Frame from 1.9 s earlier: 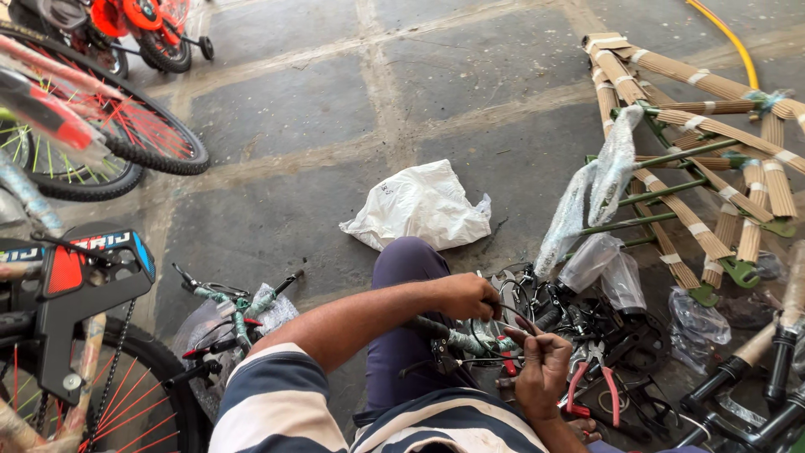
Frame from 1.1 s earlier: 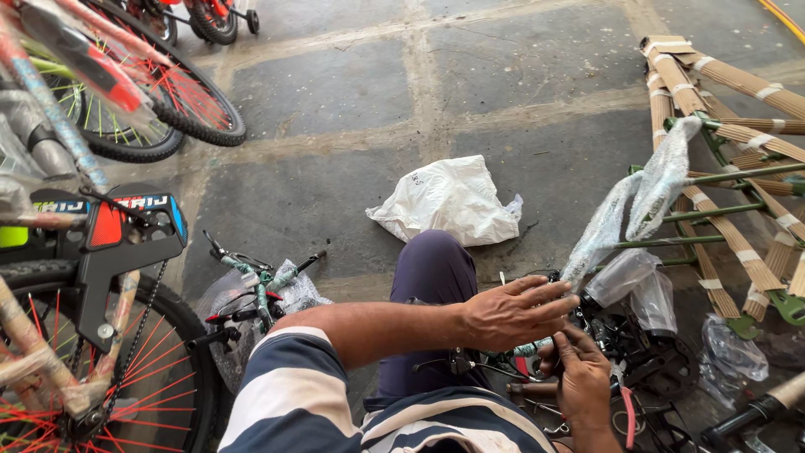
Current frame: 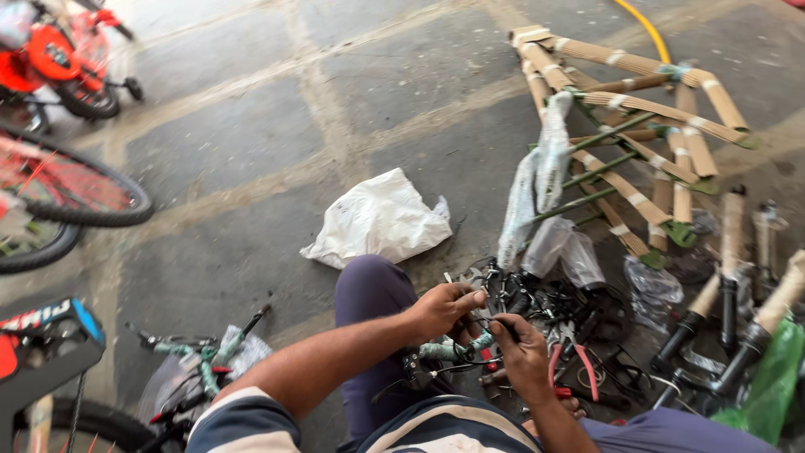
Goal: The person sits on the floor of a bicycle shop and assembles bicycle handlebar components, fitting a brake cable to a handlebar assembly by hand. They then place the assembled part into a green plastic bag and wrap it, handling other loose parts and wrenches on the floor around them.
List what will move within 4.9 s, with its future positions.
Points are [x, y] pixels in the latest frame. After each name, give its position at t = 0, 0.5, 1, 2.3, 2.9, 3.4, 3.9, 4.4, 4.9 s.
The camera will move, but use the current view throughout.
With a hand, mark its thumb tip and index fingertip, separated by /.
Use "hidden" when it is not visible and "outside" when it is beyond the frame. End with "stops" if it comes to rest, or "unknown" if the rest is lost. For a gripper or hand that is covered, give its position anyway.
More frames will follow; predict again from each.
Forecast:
handlebar assembly in mint-green wrap: [443, 351] [468, 346] [461, 352] [449, 333] [291, 282] [215, 329] [210, 347] [211, 338] [215, 343]
left hand: [481, 295]/[486, 307] [472, 332]/[480, 285] [475, 328]/[492, 319] [458, 377]/[455, 335] [348, 261]/[333, 246] [240, 328]/[225, 324] [232, 349]/[189, 348] [225, 334]/[187, 331] [403, 214]/[390, 199]
right hand: [495, 324]/[492, 321] [502, 316]/[496, 318] [499, 312]/[489, 309] [509, 321]/[524, 328] [584, 313]/[587, 312] [569, 312]/[574, 315] [567, 336]/[576, 334] [575, 333]/[580, 327] [522, 363]/[530, 354]

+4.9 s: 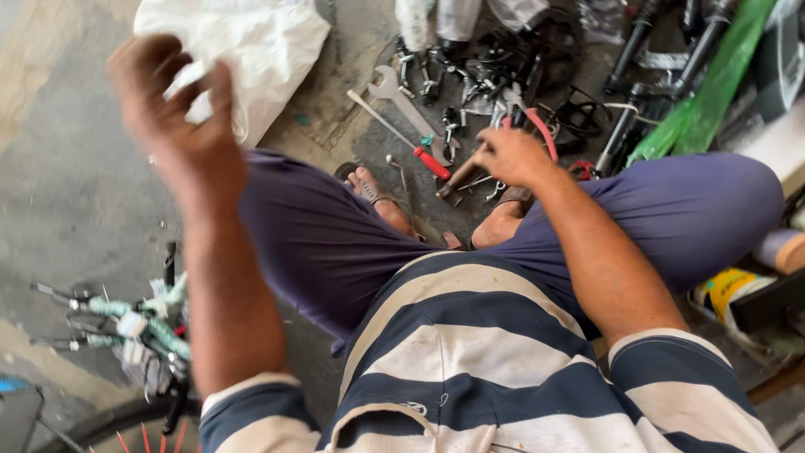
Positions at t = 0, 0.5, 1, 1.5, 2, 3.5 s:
green plastic bag: [694, 101] [694, 101] [694, 101] [694, 101] [694, 101] [684, 127]
left hand: [224, 68]/[181, 51] [405, 34]/[382, 11] [406, 60]/[387, 37] [410, 58]/[388, 34] [414, 47]/[392, 20] [352, 114]/[331, 97]
right hand: [474, 159]/[479, 141] [462, 185]/[471, 170] [448, 137]/[454, 106] [452, 130]/[467, 118] [479, 216]/[491, 184] [619, 161]/[622, 166]

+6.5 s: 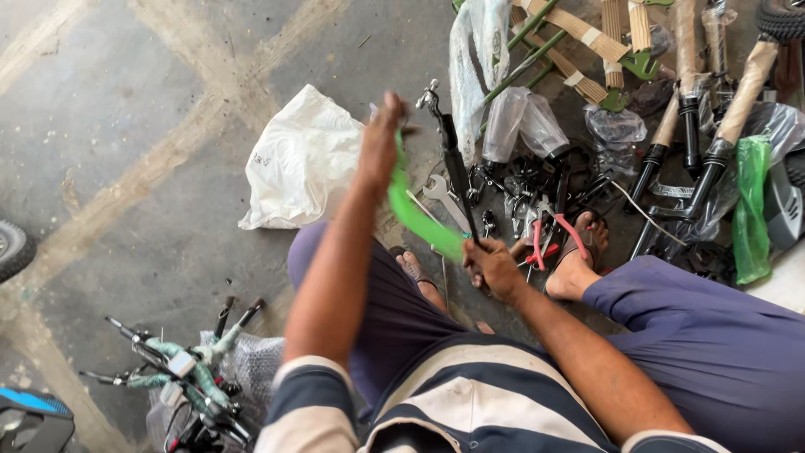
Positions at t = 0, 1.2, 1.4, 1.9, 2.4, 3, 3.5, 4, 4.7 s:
green plastic bag: [419, 216] [382, 215] stops
black bicycle kickstand: [454, 164] [509, 177] [507, 193] [503, 195] [503, 202] [501, 208] [498, 213] stops
left hand: [387, 86]/[414, 84] [518, 199]/[510, 170] [516, 208]/[502, 173] [513, 209]/[493, 169] [513, 212]/[494, 173] [506, 176]/[504, 182] [510, 194]/[496, 197] [508, 198]/[490, 200] [505, 195]/[485, 198]
right hand: [459, 233]/[456, 254] [531, 175]/[518, 179] [526, 186]/[517, 184] [517, 189]/[509, 187] [517, 183]/[501, 193] [509, 188]/[500, 199] [512, 190]/[500, 189] [506, 195]/[499, 189] [513, 191]/[502, 188]

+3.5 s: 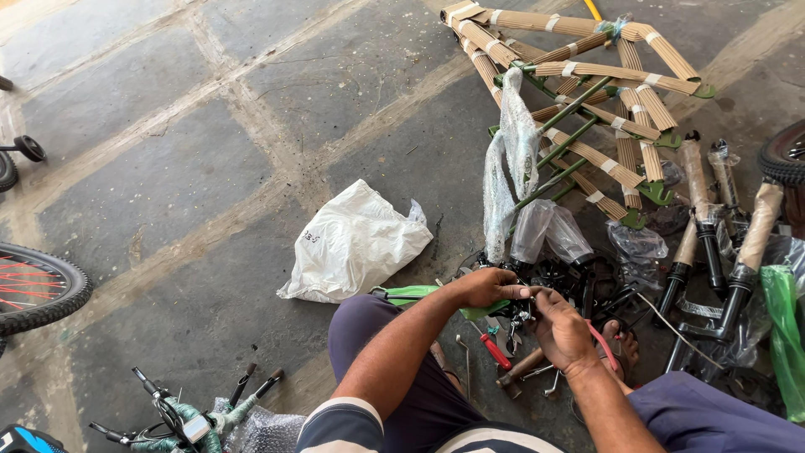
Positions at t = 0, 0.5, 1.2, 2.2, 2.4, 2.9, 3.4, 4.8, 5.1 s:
black bicycle kickstand: [526, 310] [522, 311] [522, 308] [534, 302] [532, 301] [527, 308] [529, 301] [519, 291] [557, 312]
left hand: [539, 292]/[524, 294] [537, 296]/[517, 296] [534, 293]/[513, 295] [520, 295]/[535, 270] [518, 292]/[534, 263] [516, 297]/[535, 275] [520, 304]/[527, 272] [496, 243]/[489, 251] unknown
right hand: [540, 289]/[528, 287] [534, 293]/[527, 287] [541, 290]/[530, 287] [550, 286]/[539, 283] [547, 286]/[544, 281] [542, 282]/[540, 279] [540, 281]/[536, 279] [508, 318]/[531, 323] [565, 360]/[584, 368]

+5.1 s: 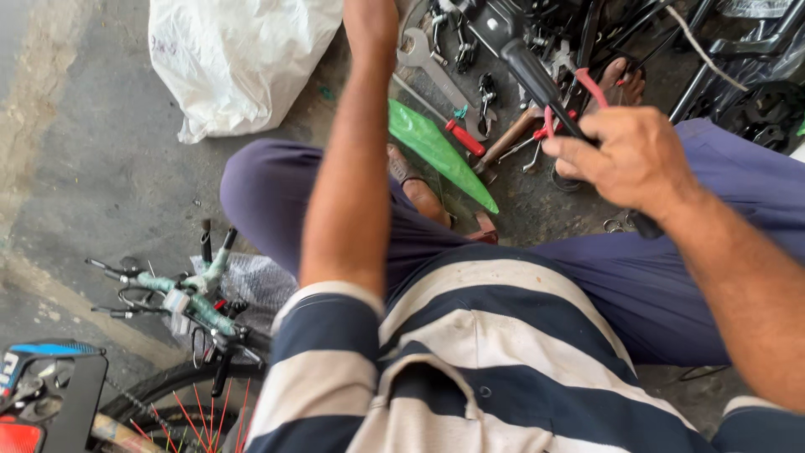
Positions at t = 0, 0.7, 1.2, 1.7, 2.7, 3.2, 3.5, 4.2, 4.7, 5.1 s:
green plastic bag: [438, 151] [455, 47] outside outside outside outside outside outside outside outside
black bicycle kickstand: [541, 86] [548, 39] [545, 79] [523, 76] [513, 107] [506, 104] [506, 104] [500, 107] [496, 118] [533, 114]
right hand: [548, 153]/[572, 154] [554, 134]/[574, 134] [560, 166]/[569, 172] [539, 159]/[554, 175] [516, 162]/[534, 167] [514, 156]/[534, 160] [512, 159]/[531, 163] [502, 153]/[512, 155] [499, 156]/[520, 160] [522, 128]/[520, 138]

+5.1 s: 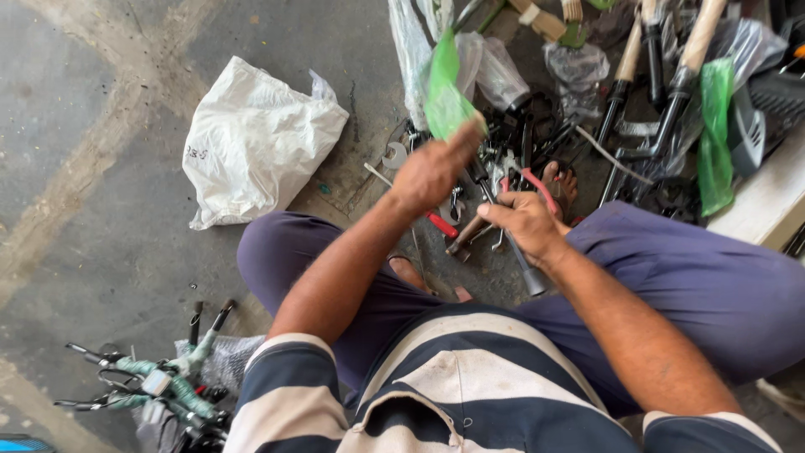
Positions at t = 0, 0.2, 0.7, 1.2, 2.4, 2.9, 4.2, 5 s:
green plastic bag: [447, 91] [474, 111] [403, 76] [355, 154] [384, 239] [389, 233] [392, 227] [385, 215]
black bicycle kickstand: [491, 199] [508, 252] [431, 127] [382, 221] [375, 228] [383, 223] [385, 218] [379, 212]
left hand: [453, 166]/[479, 130] [488, 211]/[524, 181] [368, 125]/[376, 102] [370, 207]/[382, 191] [364, 162]/[370, 146] [383, 150]/[382, 146] [391, 151]/[388, 145] [390, 159]/[387, 158]
right hand: [484, 209]/[484, 218] [486, 210]/[486, 208] [453, 227]/[449, 217] [436, 193]/[416, 189] [372, 262]/[376, 266] [381, 252]/[381, 254] [447, 198]/[442, 190] [436, 187]/[431, 185]

